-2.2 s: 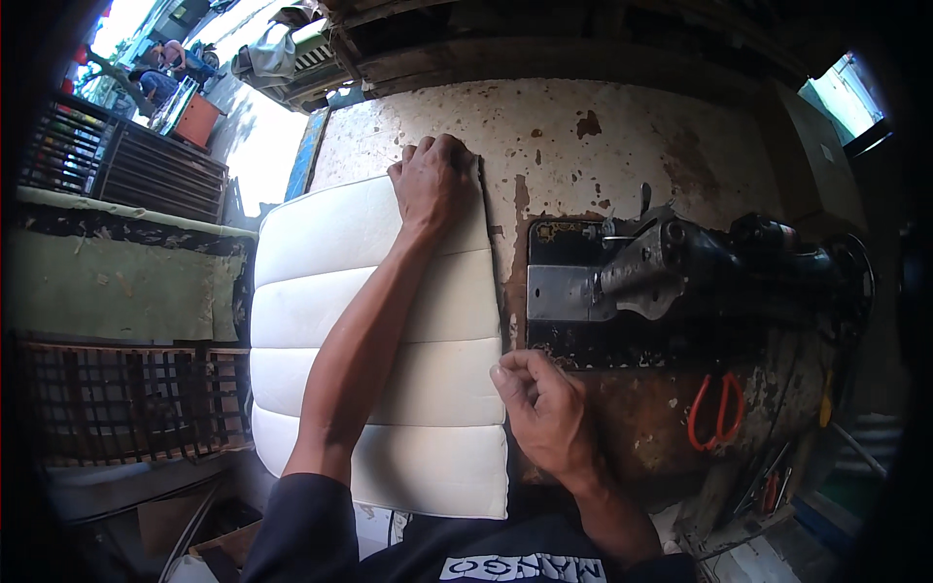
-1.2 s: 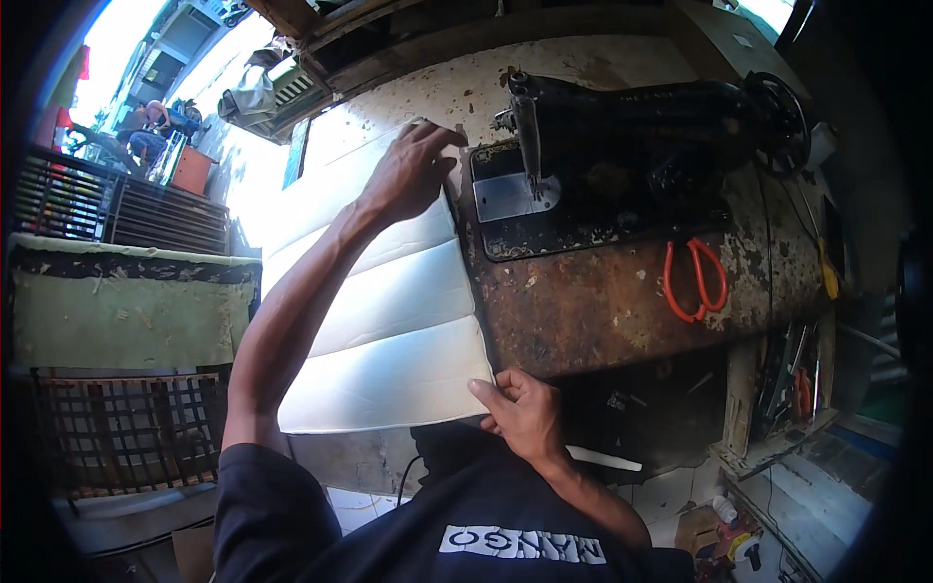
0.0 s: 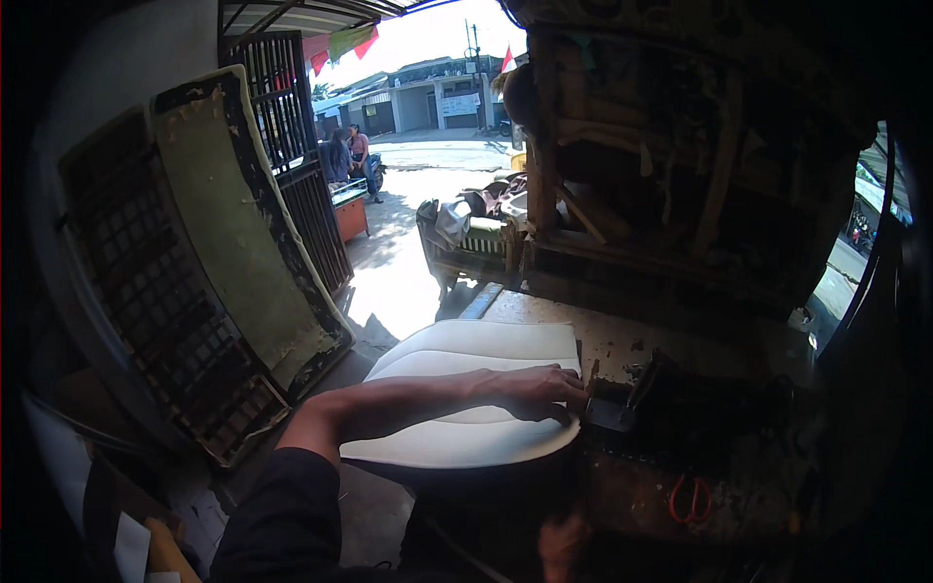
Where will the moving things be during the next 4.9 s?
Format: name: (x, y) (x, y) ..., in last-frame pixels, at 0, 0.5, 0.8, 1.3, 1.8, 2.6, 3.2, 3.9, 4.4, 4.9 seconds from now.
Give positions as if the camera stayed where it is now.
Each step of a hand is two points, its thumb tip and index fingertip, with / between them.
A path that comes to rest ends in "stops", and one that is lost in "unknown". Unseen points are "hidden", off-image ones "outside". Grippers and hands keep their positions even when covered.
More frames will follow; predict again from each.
cream quilted upholstery panel: (466, 382) (379, 215) (404, 278) (440, 361) (507, 399) (510, 403) (512, 413) (503, 418) (483, 423) (503, 397)
left hand: (565, 421)/(578, 409) outside unknown
right hand: (557, 512)/(574, 498) (468, 506)/(513, 447) (465, 429)/(537, 385) (576, 429)/(589, 422) (560, 469)/(579, 458) (545, 501)/(559, 490) (544, 441)/(557, 425) (538, 462)/(561, 437) (533, 472)/(553, 462) (551, 367)/(556, 359)

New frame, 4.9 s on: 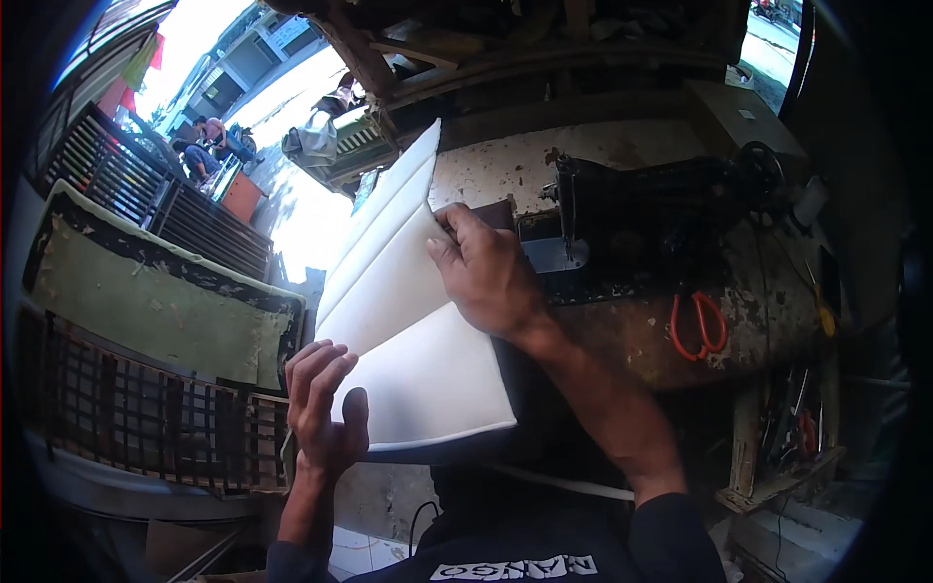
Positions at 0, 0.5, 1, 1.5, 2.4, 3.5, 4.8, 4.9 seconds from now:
cream quilted upholstery panel: (401, 313) (401, 342) (188, 281) (375, 331) (417, 330) (421, 337) (421, 344) (420, 344)
left hand: (357, 386)/(353, 359) (279, 417)/(298, 401) (40, 243)/(51, 216) (323, 219)/(331, 196) (445, 219)/(431, 217) (474, 235)/(468, 232) (487, 240)/(482, 234) (487, 239)/(481, 234)
right hand: (438, 247)/(442, 231) (489, 370)/(509, 327) (398, 383)/(432, 271) (512, 406)/(520, 381) (497, 436)/(517, 382) (474, 440)/(467, 399) stops

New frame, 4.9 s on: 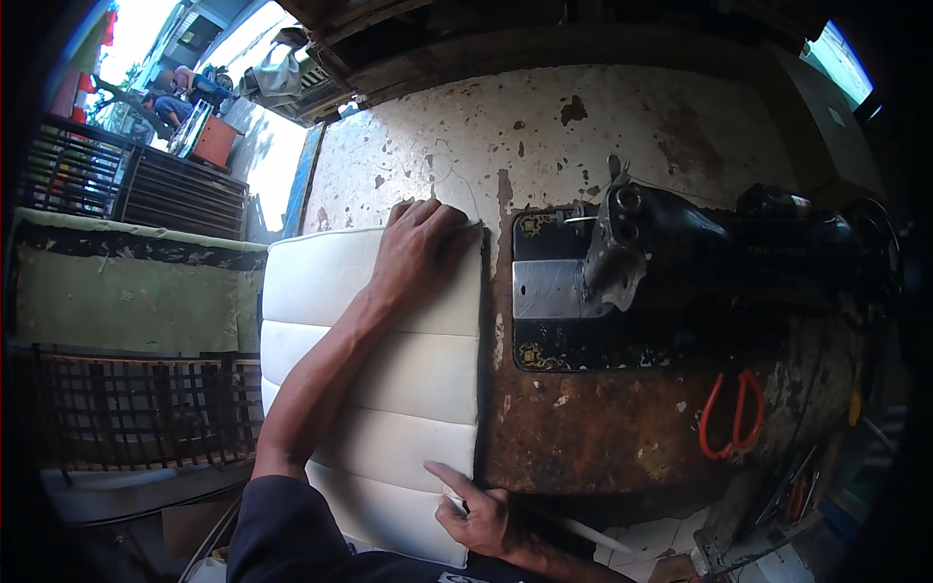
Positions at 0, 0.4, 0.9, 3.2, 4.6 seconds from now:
cream quilted upholstery panel: (376, 401) (406, 310) (405, 311) (282, 290) (340, 306)
left hand: (470, 233)/(462, 225) (460, 124)/(449, 122) (460, 118)/(448, 114) (173, 348)/(177, 333) (136, 327)/(141, 322)
right hand: (443, 503)/(434, 463) (485, 488)/(511, 445) (466, 470)/(483, 449) (469, 290)/(443, 253) (468, 446)/(485, 435)

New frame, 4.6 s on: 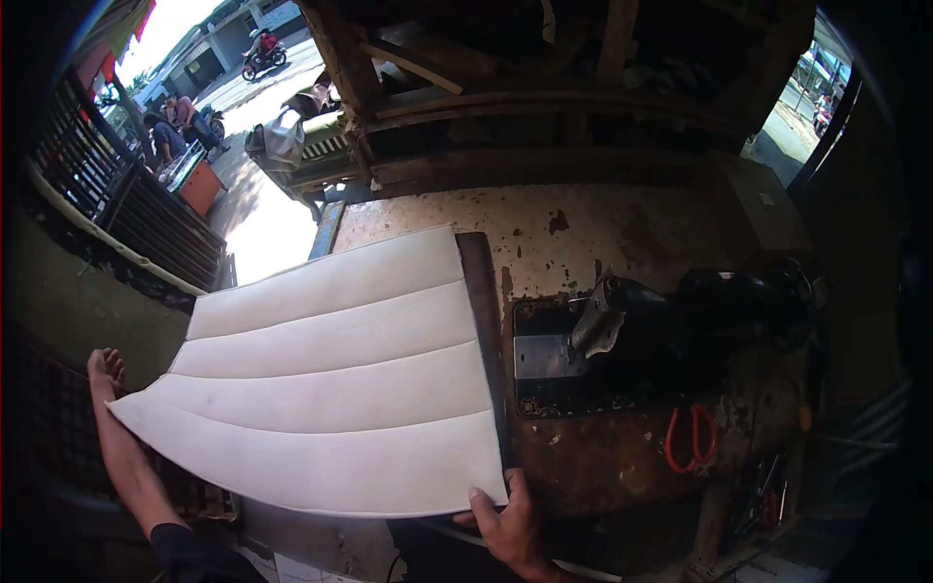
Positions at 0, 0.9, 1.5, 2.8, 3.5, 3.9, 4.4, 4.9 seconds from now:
cream quilted upholstery panel: (343, 372) (403, 351) (401, 364) (400, 361) (393, 366) stops
left hand: (119, 348)/(124, 345) (452, 182)/(447, 180) (462, 238)/(453, 234) (479, 277)/(468, 243) (468, 275)/(466, 240) (471, 271)/(467, 235) (464, 237)/(461, 237) (461, 237)/(456, 234)
right hand: (473, 487)/(485, 479) (476, 488)/(486, 468) (468, 498)/(481, 472) (457, 453)/(479, 403) (464, 454)/(481, 412) (464, 451)/(482, 408) stops

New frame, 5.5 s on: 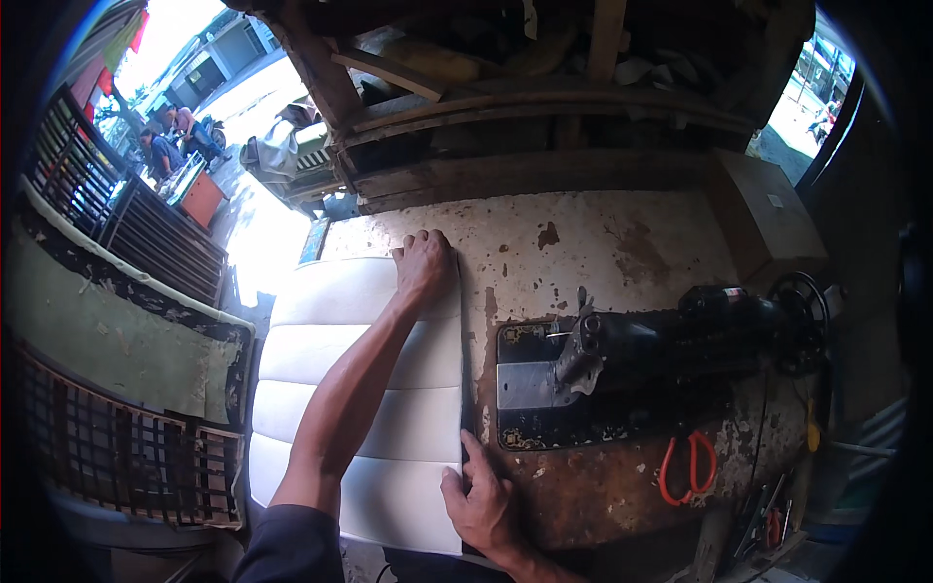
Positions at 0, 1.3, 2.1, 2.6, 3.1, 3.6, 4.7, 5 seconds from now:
cream quilted upholstery panel: (367, 391) (399, 487) (401, 506) (398, 502) (399, 498) (402, 498) (397, 493) (396, 492)
left hand: (446, 251)/(438, 245) (543, 433)/(560, 388) (544, 441)/(556, 395) (550, 441)/(553, 394) (551, 436)/(552, 389) (548, 427)/(556, 381) unknown
right hand: (445, 473)/(465, 435) (518, 563)/(535, 565) (583, 397)/(586, 385) (558, 373)/(566, 373) (567, 406)/(572, 402) (571, 434)/(573, 431) (824, 317)/(817, 314) (821, 331)/(817, 325)

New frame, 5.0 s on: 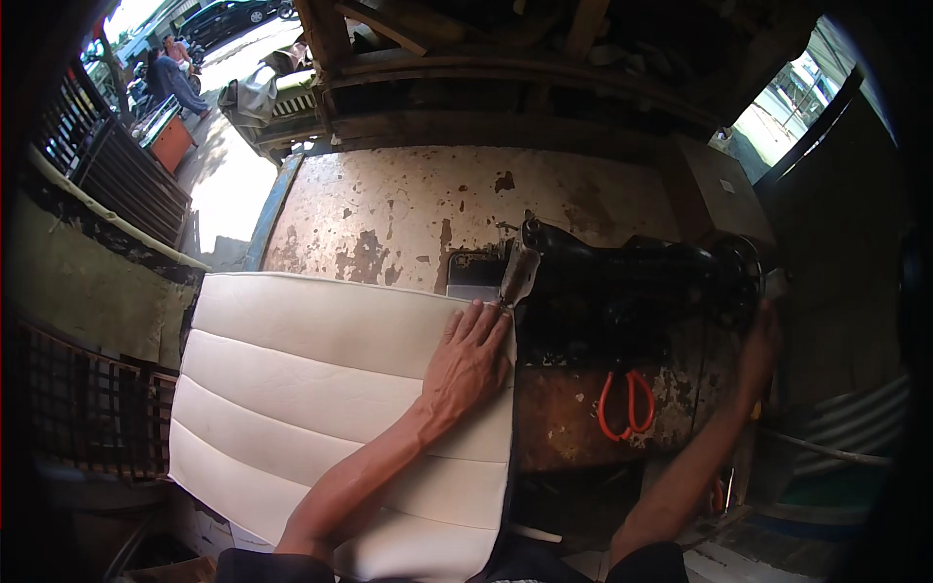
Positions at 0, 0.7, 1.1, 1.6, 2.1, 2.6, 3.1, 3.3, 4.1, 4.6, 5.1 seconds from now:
right hand: (762, 301)/(759, 298) (755, 301)/(753, 295) (753, 283)/(751, 284) (553, 286)/(545, 280) (521, 265)/(515, 238) (531, 271)/(529, 242) (504, 483)/(514, 480) (487, 499)/(488, 505) (536, 409)/(530, 414) (518, 244)/(509, 223) (520, 267)/(522, 233)

